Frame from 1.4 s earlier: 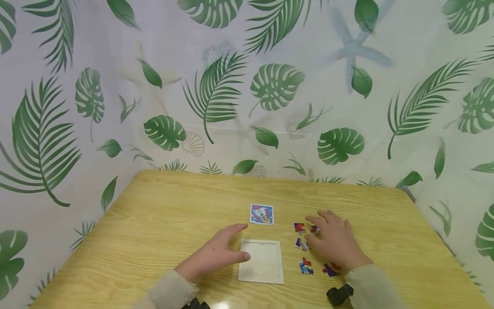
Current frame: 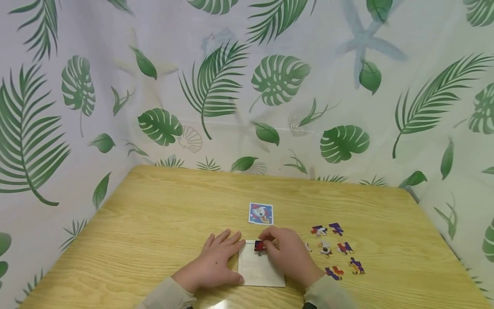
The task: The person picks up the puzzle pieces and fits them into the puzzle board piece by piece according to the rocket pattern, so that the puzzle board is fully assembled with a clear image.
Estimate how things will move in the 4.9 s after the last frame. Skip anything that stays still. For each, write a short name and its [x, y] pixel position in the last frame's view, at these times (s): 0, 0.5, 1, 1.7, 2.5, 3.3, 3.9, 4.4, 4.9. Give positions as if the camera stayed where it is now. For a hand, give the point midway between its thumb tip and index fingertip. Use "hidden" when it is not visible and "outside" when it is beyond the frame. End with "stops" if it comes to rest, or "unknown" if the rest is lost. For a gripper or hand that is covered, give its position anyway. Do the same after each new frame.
red and purple corner puzzle piece: [260, 246] [252, 250] [250, 249] stops
purple, white and red edge puzzle piece: [319, 231] [319, 231] [319, 231] [319, 231] [319, 231] [318, 229] [318, 229] [321, 229] [307, 228]
right hand: [267, 232] [260, 239] [260, 246] [260, 246] [263, 243] [320, 218] [318, 220] [318, 222] [311, 217]

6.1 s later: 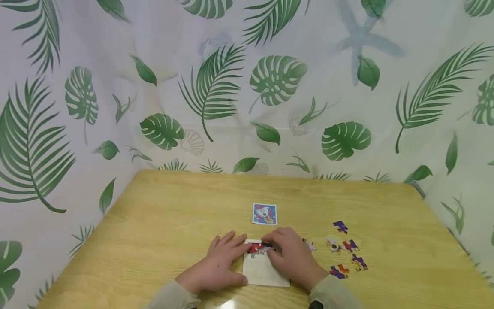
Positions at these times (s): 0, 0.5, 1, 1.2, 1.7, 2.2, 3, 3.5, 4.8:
dark purple corner puzzle piece: [340, 227] [340, 227] [340, 227] [340, 227] [340, 227] [340, 227] [339, 225] [340, 224] [334, 219]
right hand: [270, 237] [268, 239] [269, 239] [271, 242] [271, 243] [290, 227] [339, 213] [335, 215] [331, 211]

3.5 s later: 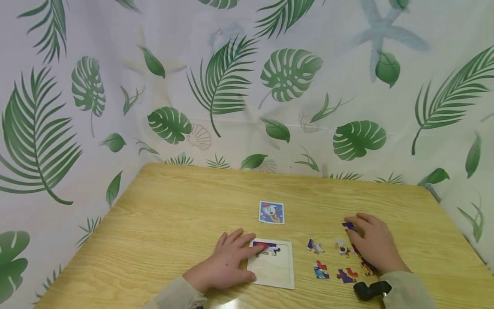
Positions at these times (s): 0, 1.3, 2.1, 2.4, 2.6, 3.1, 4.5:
dark purple corner puzzle piece: [350, 227] [344, 221] [280, 248] stops
right hand: [344, 217] [340, 213] [286, 238] [286, 238] [286, 239] [284, 243] [285, 243]

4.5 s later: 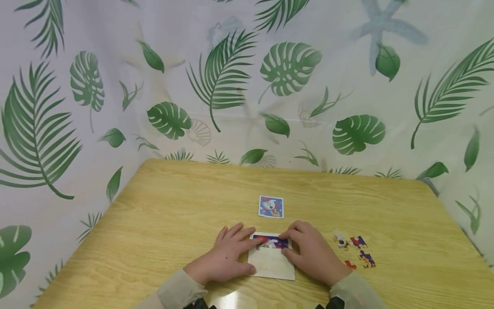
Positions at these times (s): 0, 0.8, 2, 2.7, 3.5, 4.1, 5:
right hand: [285, 238] [293, 234] [285, 234] [284, 232] [294, 229] [313, 232] [314, 231]

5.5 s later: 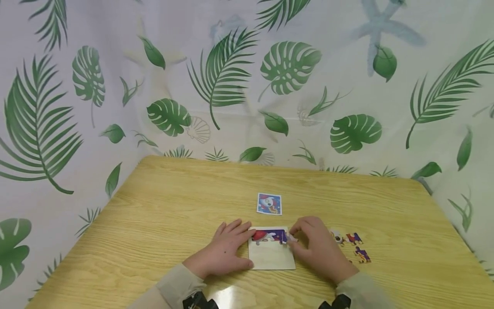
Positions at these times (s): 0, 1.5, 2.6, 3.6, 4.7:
white and purple edge puzzle piece: [290, 239] [259, 246] stops
right hand: [294, 232] [267, 239] [267, 239] [297, 235] [316, 244]

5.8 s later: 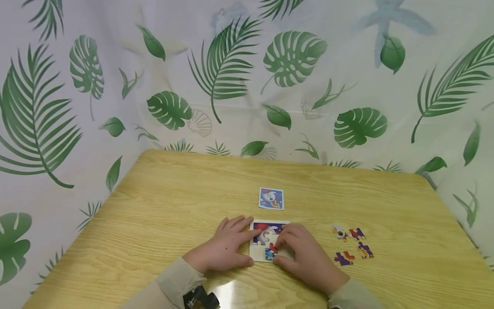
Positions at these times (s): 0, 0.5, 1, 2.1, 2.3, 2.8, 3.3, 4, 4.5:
blue and red corner puzzle piece: [271, 251] [260, 249] stops
right hand: [280, 246] [269, 244] [266, 244] [304, 225] [325, 221] [338, 224] [339, 225] [338, 224] [334, 218]

